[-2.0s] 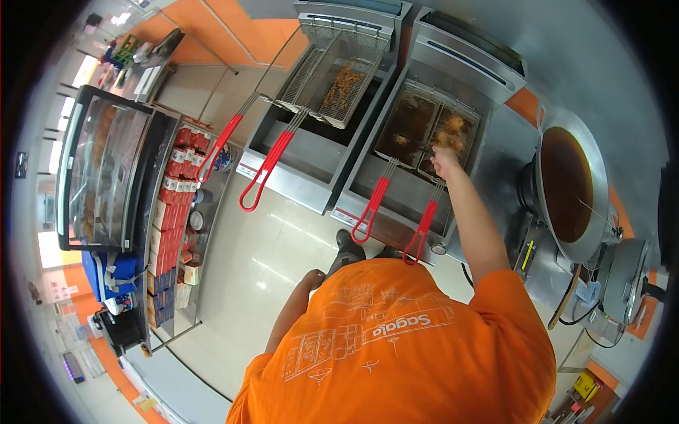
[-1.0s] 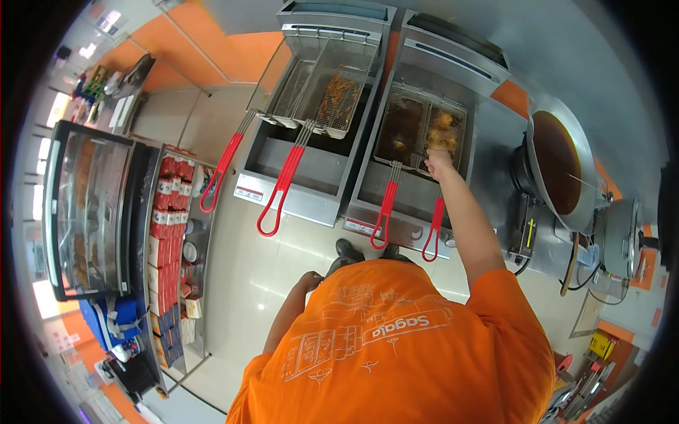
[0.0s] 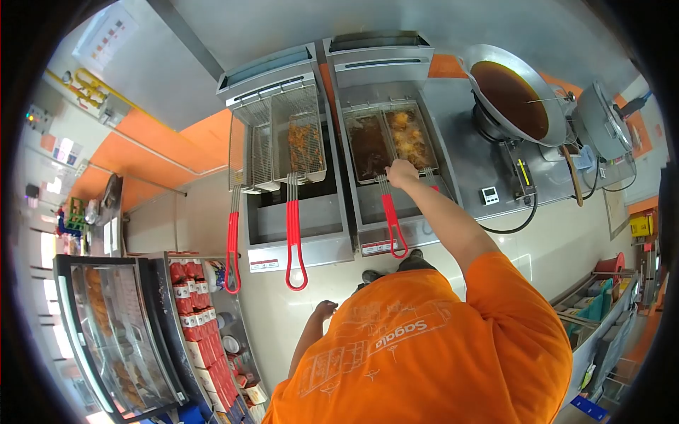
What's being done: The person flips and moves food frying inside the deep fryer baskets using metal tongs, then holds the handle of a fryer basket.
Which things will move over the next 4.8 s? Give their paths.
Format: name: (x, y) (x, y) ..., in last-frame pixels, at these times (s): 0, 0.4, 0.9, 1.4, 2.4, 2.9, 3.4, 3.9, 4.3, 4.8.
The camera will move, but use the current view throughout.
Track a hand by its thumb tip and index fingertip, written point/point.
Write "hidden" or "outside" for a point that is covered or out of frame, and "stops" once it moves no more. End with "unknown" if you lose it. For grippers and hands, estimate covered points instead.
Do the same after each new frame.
right hand: (388, 168)/(396, 170) (387, 167)/(394, 169) (391, 169)/(397, 166) (391, 170)/(399, 166) (398, 163)/(406, 167) (408, 158)/(410, 166) (401, 159)/(402, 168) stops

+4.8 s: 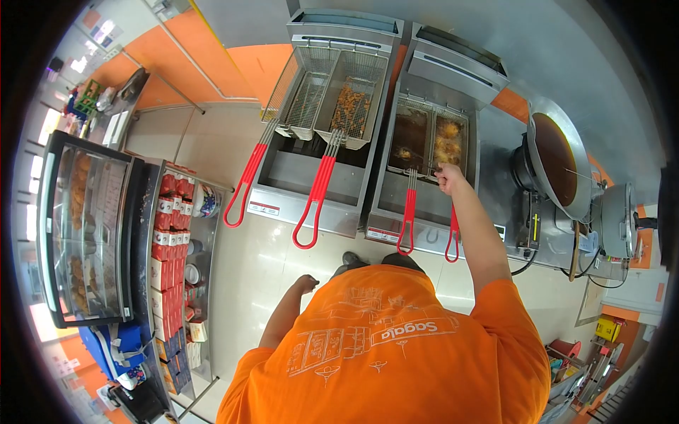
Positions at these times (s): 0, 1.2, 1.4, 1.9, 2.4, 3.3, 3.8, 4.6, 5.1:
metal tongs: (424, 176) (421, 173) (420, 173) (422, 170) (429, 159) (422, 164) (425, 163) (431, 163) (437, 156)
left hand: (320, 283)/(315, 286) (325, 290)/(321, 292) (329, 290)/(326, 292) (340, 289)/(337, 293) (350, 286)/(346, 291) stops
right hand: (439, 163)/(437, 170) (429, 174)/(438, 172) (428, 174)/(436, 172) (429, 170)/(437, 170) (446, 159)/(448, 168) (436, 169)/(436, 168) (438, 172)/(444, 171) (442, 163)/(448, 168) (457, 158)/(457, 169)

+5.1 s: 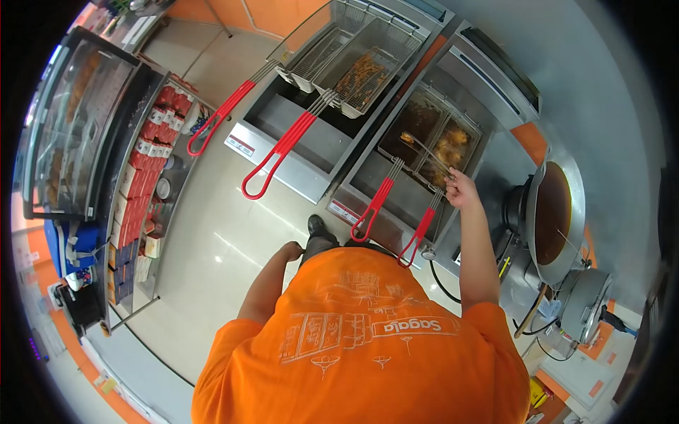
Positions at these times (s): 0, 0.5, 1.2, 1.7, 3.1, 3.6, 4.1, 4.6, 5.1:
metal tongs: (431, 156) (424, 158) (439, 173) (450, 162) (440, 157) (429, 158) (442, 148) (422, 163) (409, 154)
left hand: (305, 251)/(298, 253) (337, 230)/(333, 236) (383, 207)/(383, 212) (386, 228)/(378, 220) (382, 240)/(379, 225) (386, 239)/(379, 226) (385, 236)/(376, 225) (386, 234)/(378, 221) (389, 230)/(379, 218)
right hand: (451, 167)/(447, 177) (431, 166)/(436, 175) (442, 189)/(443, 197) (455, 183)/(457, 193) (449, 168)/(451, 177) (434, 171)/(439, 177) (449, 159)/(453, 168) (431, 169)/(438, 175) (421, 163)/(423, 163)

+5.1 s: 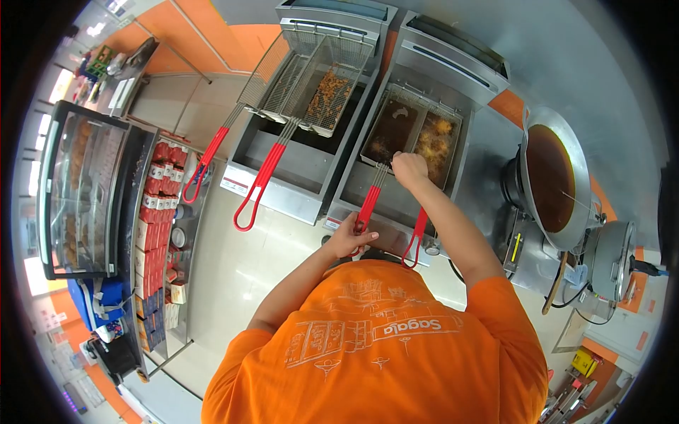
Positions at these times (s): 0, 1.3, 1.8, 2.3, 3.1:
metal tongs: (387, 157) (428, 154) (430, 148) (415, 153) hidden
wire fryer basket with red handle: (393, 129) (402, 112) (406, 105) (406, 110) (398, 105)
small golden fried food piece: (378, 146) (385, 129) (383, 126) stops
left hand: (377, 235)/(367, 225) (368, 258)/(362, 239) (386, 236)/(372, 226) (373, 246)/(373, 228) (328, 335)/(322, 334)
right hand: (401, 163)/(403, 162) (441, 178)/(449, 191) (435, 170)/(445, 182) (416, 163)/(425, 173) (419, 257)/(411, 253)

